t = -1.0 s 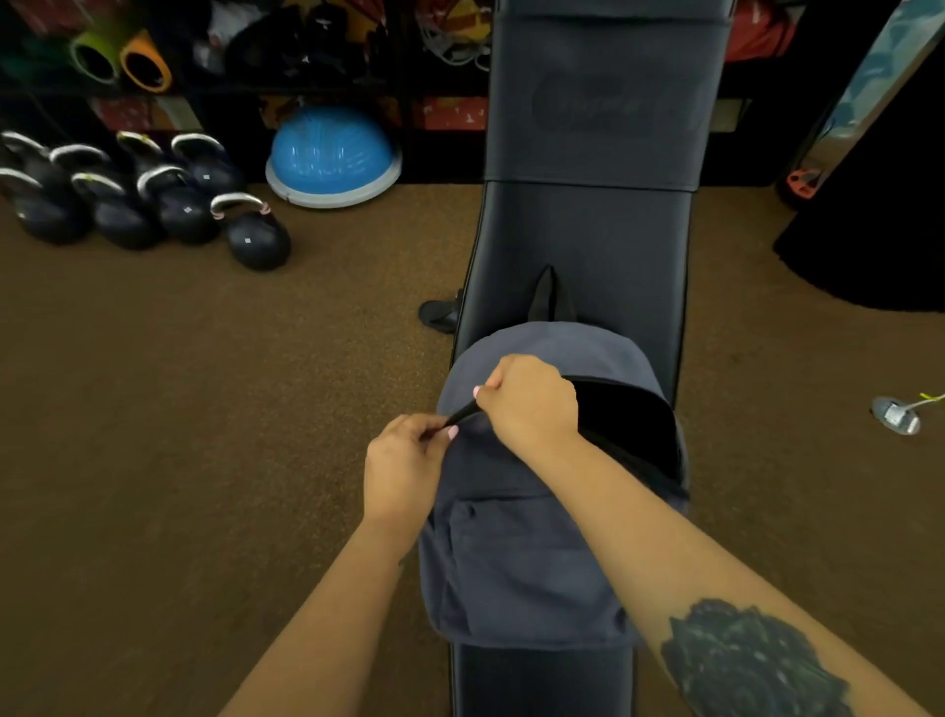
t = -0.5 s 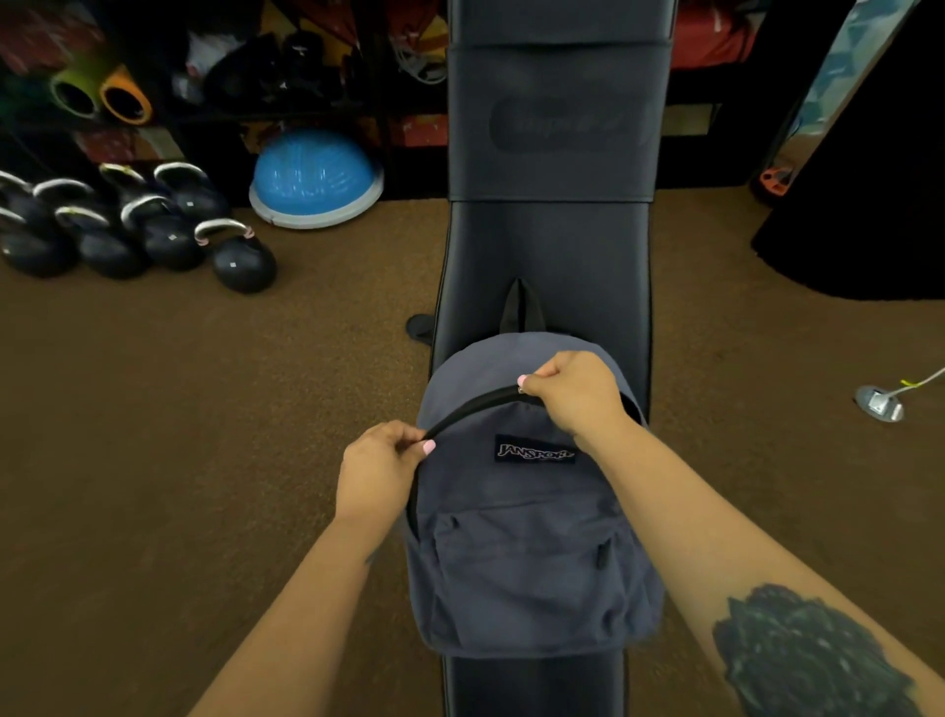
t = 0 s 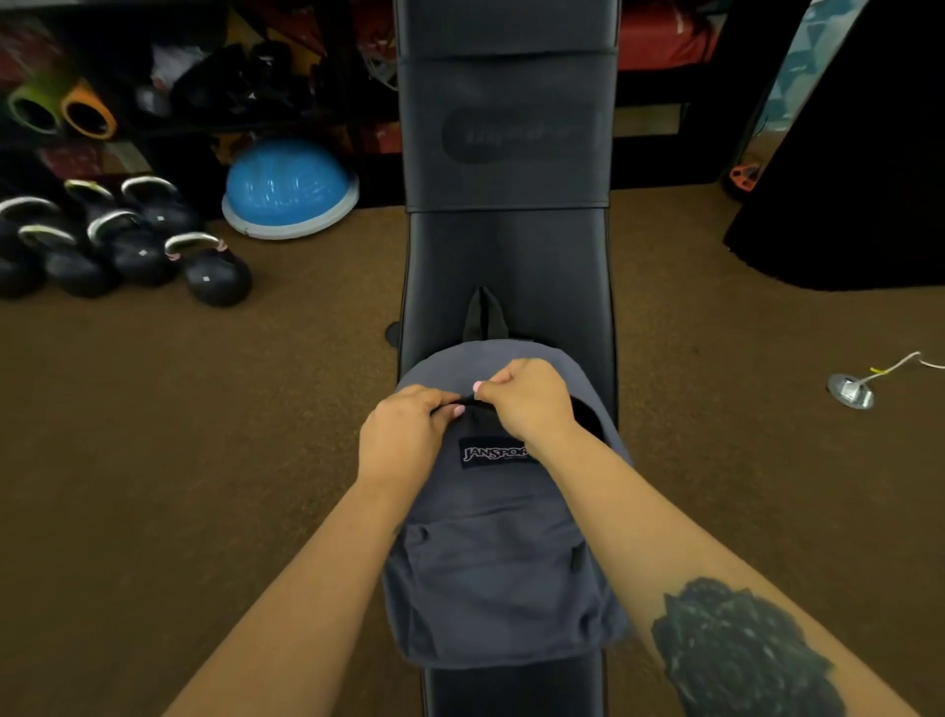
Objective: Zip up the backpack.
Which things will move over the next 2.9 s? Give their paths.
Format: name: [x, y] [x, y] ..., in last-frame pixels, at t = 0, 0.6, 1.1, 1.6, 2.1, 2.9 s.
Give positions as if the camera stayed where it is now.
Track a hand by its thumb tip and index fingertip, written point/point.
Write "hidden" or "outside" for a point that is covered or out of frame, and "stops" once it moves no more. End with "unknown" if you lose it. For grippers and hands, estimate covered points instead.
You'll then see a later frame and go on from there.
gray-blue JanSport backpack: [502, 503] [515, 498] [525, 499] stops
left hand: [457, 402]/[457, 391] [459, 397]/[458, 384] [556, 387]/[557, 380] [562, 380]/[561, 374] [614, 404]/[609, 399] [614, 403]/[614, 371]
right hand: [477, 378]/[486, 399] [559, 381]/[572, 390] [562, 381]/[577, 389] [623, 420]/[620, 424] [626, 428]/[626, 436] [629, 490]/[648, 508]

